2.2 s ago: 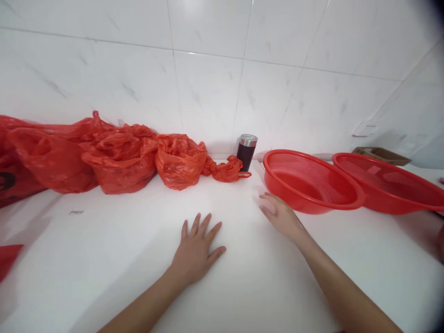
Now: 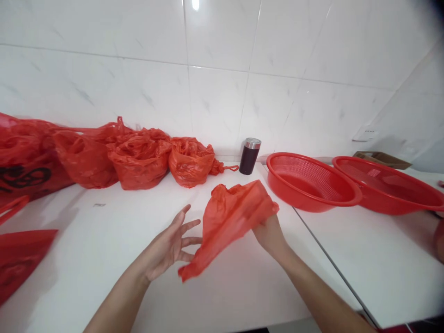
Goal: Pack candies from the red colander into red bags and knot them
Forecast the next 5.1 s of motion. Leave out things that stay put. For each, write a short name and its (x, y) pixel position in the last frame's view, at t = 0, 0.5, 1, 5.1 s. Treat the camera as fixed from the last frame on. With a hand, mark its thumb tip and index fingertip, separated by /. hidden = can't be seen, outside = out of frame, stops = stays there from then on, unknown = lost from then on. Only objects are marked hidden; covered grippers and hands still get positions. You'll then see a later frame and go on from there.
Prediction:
red plastic bag: (232, 217) (242, 245) (199, 238) (228, 283)
left hand: (182, 211)/(190, 204) (208, 229)/(211, 229) (164, 232)/(160, 224) (190, 289)/(191, 264)

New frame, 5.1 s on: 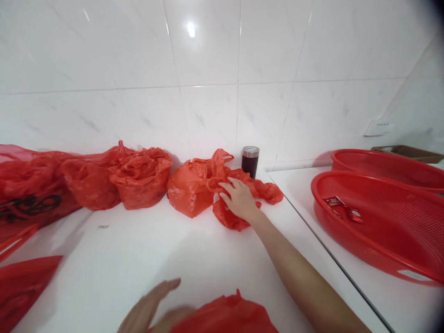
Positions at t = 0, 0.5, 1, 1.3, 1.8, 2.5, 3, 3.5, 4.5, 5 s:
red plastic bag: (225, 317) (217, 307) (208, 297) (200, 287) (221, 263) (233, 284) (238, 295) (245, 325) (236, 293) (233, 295)
red plastic bag: (232, 211) (233, 201) (234, 206) stops
red plastic colander: (388, 227) (388, 227) (388, 227) (388, 227) (388, 227) (388, 227) (354, 236) (346, 239) stops
red wrapped candies: (334, 203) (334, 203) (334, 203) (334, 203) (334, 203) (334, 203) (334, 203) (288, 210) (239, 272) (228, 288)
red and gold wrapped candy: (354, 215) (354, 215) (354, 215) (354, 215) (354, 215) (354, 215) (354, 215) (354, 215) (354, 215) (324, 212)
right hand: (224, 191)/(221, 182) (221, 183)/(218, 178) (240, 275)/(232, 270) (258, 253)/(234, 240) (265, 241)/(245, 229) (309, 241)/(294, 218) (305, 211)/(300, 198) (286, 212)/(290, 203) (251, 278)/(236, 267) unknown

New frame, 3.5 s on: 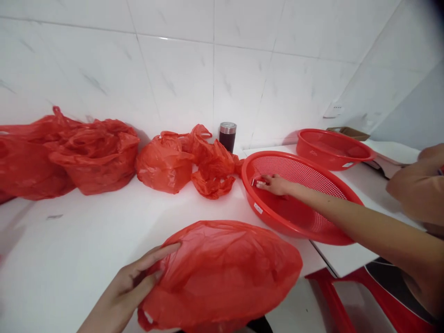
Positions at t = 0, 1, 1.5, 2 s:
red plastic bag: (222, 275) (214, 253) (211, 255) (210, 249)
red wrapped candies: (259, 183) (217, 235) (207, 250) (207, 250)
red and gold wrapped candy: (307, 183) (307, 183) (287, 183) (270, 182)
left hand: (164, 263)/(177, 245) (168, 252)/(172, 226) (165, 262)/(170, 234) (161, 259)/(162, 232)
right hand: (258, 184)/(262, 177) (227, 238)/(213, 232) unknown

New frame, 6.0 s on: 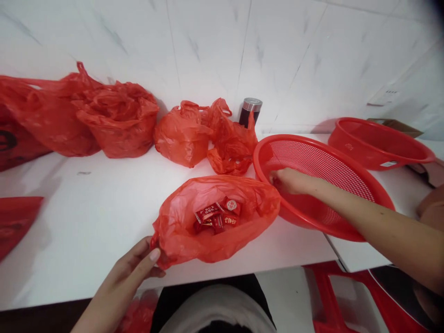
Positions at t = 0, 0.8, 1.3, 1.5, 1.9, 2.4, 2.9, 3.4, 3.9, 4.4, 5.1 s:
red plastic bag: (215, 220) hidden hidden hidden (212, 228) (215, 226) (207, 209) (178, 208) (173, 229) (184, 197) (192, 212)
red plastic colander: (323, 185) (323, 185) (318, 164) (326, 161) stops

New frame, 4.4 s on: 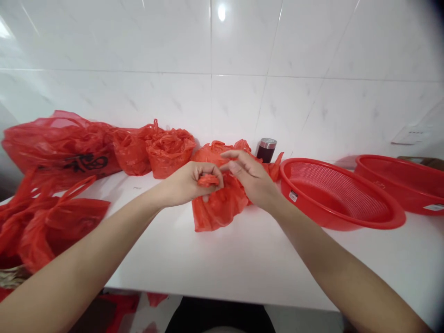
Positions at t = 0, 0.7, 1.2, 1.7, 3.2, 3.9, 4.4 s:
red plastic bag: (217, 203) (216, 224) (221, 216) (225, 218) (225, 220) (216, 216) (198, 197)
left hand: (216, 189)/(220, 189) (189, 204)/(190, 215) (212, 194)/(212, 201) (204, 202)/(207, 201) (213, 198)/(213, 197) (198, 185)/(197, 175) (192, 197)/(190, 199)
right hand: (230, 164)/(222, 160) (252, 200)/(256, 209) (233, 211)/(238, 207) (248, 216)/(249, 215) (235, 212)/(241, 213) (240, 206)/(246, 217) (250, 199)/(253, 204)

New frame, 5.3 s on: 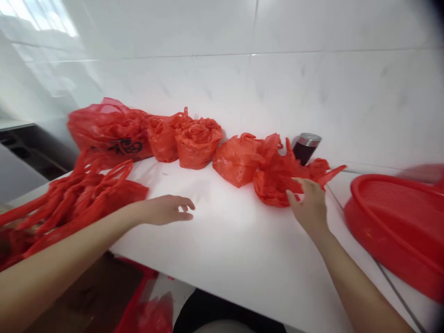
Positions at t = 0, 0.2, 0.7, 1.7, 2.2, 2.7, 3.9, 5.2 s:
red plastic bag: (276, 187) (279, 194) (259, 212) (255, 243) (281, 310) (306, 162) (295, 238) (313, 296)
left hand: (192, 215)/(194, 210) (248, 220)/(246, 209) (244, 189)/(249, 193) (209, 195)/(209, 181) unknown
right hand: (288, 192)/(292, 181) (294, 210)/(288, 205) (296, 232)/(290, 233) (313, 225)/(324, 237) (308, 291)/(319, 302) (388, 214)/(379, 178) (401, 224)/(389, 202) (351, 242)/(329, 226)

